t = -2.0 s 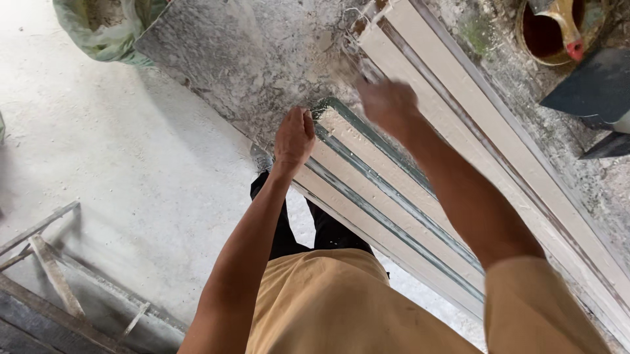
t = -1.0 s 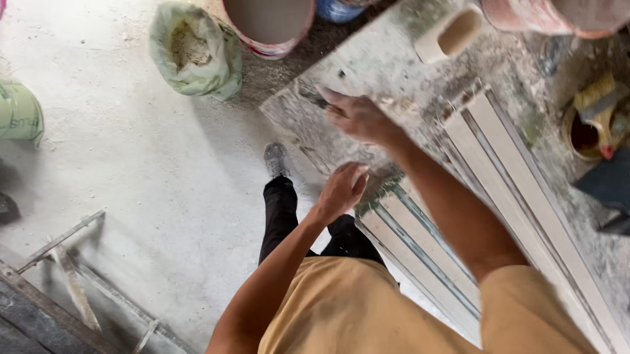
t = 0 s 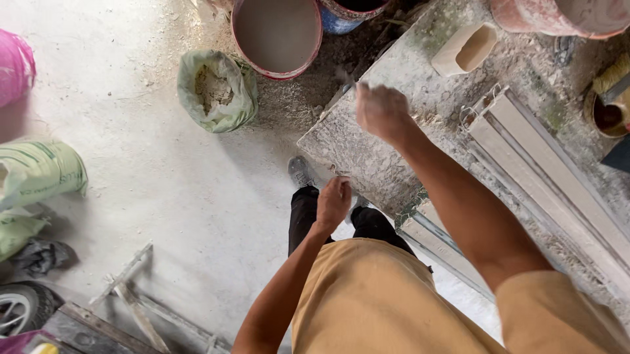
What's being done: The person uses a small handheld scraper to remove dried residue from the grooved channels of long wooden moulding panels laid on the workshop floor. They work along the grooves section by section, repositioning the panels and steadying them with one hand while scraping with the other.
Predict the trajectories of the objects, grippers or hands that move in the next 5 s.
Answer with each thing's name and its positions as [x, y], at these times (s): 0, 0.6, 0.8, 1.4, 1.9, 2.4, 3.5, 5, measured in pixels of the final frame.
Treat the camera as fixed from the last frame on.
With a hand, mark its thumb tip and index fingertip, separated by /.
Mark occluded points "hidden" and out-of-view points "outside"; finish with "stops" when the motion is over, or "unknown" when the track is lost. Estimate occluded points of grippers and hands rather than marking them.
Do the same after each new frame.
small handheld scraper: [358, 91] [342, 200] [403, 253] [414, 315] [393, 325] [320, 346] outside outside
left hand: [347, 182]/[347, 178] [360, 223]/[354, 216] [384, 229]/[374, 217] [375, 212]/[365, 212] [355, 211]/[345, 210] [336, 216]/[324, 209] outside/[519, 353] outside
right hand: [359, 98]/[364, 97] [346, 223]/[347, 213] [399, 263]/[407, 258] [414, 308]/[415, 308] [390, 325]/[391, 323] [321, 344]/[320, 344] outside outside

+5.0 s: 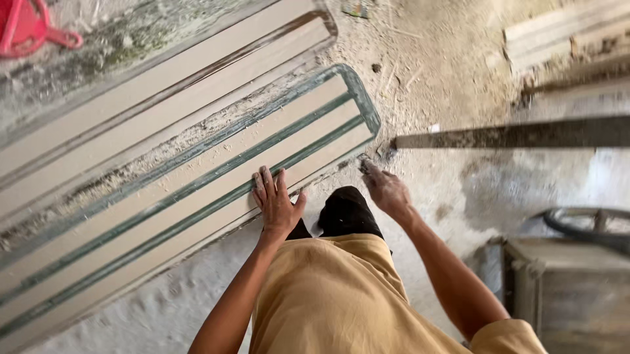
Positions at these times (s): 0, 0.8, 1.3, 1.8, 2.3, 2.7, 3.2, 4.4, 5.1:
small handheld scraper: [366, 169] [337, 126] [300, 138] [296, 137] [296, 137] [282, 146] [224, 183] [331, 87] [158, 192]
left hand: [302, 192]/[279, 169] [291, 149]/[258, 150] [264, 150]/[247, 145] [241, 161]/[232, 153] [201, 186]/[190, 184] [188, 202]/[182, 196] [175, 215]/[174, 208] [204, 172]/[207, 191] [195, 184]/[200, 194]
right hand: [365, 177]/[367, 161] [358, 125]/[338, 129] [315, 139]/[299, 141] [305, 140]/[297, 138] [296, 149]/[289, 140] [286, 155]/[280, 149] [228, 192]/[224, 184] [341, 93]/[330, 89] [173, 190]/[168, 184]

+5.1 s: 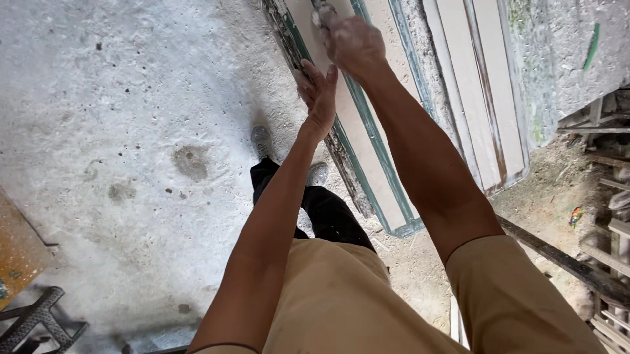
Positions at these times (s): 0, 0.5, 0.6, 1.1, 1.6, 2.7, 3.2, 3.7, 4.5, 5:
small handheld scraper: [324, 15] [400, 183] [380, 138] outside [378, 42] [409, 156] [452, 205] [391, 34] outside [316, 63]
left hand: [330, 64]/[303, 58] [302, 23]/[299, 23] [297, 25]/[300, 24] [330, 38]/[313, 46] outside outside outside outside outside outside
right hand: [326, 36]/[331, 29] [392, 189]/[395, 172] [376, 151]/[378, 140] outside [377, 55]/[380, 53] [409, 164]/[408, 151] [447, 206]/[450, 191] [382, 51]/[385, 43] outside [303, 63]/[312, 48]

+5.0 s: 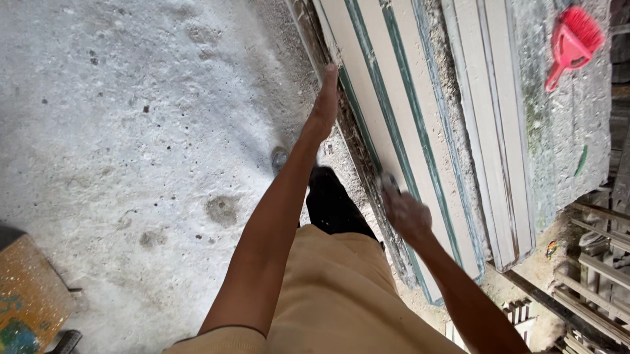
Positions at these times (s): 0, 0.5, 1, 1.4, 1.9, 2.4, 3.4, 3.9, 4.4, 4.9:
small handheld scraper: [389, 185] [330, 37] [326, 20] [334, 38] outside outside outside outside [333, 73] [388, 176]
left hand: [330, 62]/[331, 60] [302, 28]/[313, 38] outside outside outside outside outside outside outside outside
right hand: [381, 186]/[383, 169] [333, 53]/[331, 38] [322, 24]/[326, 9] [328, 45]/[331, 36] outside outside outside outside [323, 77]/[330, 71] [382, 185]/[382, 167]

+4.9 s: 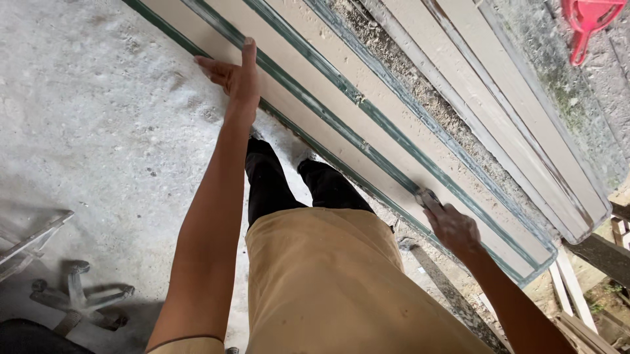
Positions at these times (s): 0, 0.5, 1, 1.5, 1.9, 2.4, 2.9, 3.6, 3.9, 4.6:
small handheld scraper: [427, 199] [294, 74] [381, 145] outside [272, 33] outside outside outside [253, 9] [353, 100]
left hand: [246, 44]/[200, 60] [230, 28]/[198, 43] [231, 29]/[211, 37] [223, 20]/[218, 29] outside/[172, 3] outside/[184, 6] outside/[198, 12] outside/[188, 2] outside outside/[176, 3]
right hand: [424, 209]/[418, 190] [294, 82]/[293, 72] [375, 155]/[373, 137] [216, 0]/outside [261, 40]/[270, 31] outside outside outside [235, 7]/[257, 1] [347, 106]/[350, 91]

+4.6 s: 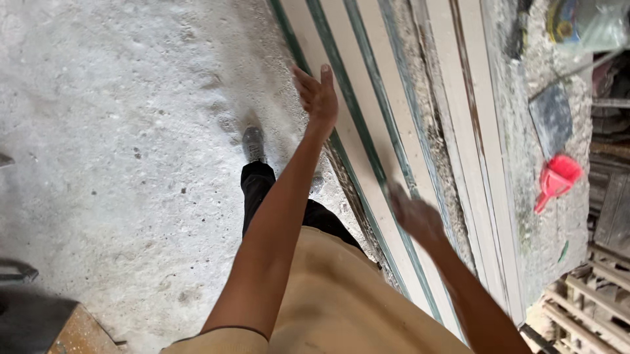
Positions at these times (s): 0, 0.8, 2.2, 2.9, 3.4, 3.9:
small handheld scraper: [394, 190] [381, 120] [392, 135] [368, 54] [417, 146] [418, 140]
left hand: [326, 62]/[291, 63] [357, 109]/[325, 70] [360, 123]/[335, 77] [363, 129]/[340, 84] [359, 130]/[330, 84] [363, 133]/[334, 87]
right hand: [391, 194]/[391, 181] [382, 133]/[381, 123] [388, 131]/[389, 123] [374, 60]/[375, 51] [416, 148]/[411, 140] [415, 140]/[412, 128]

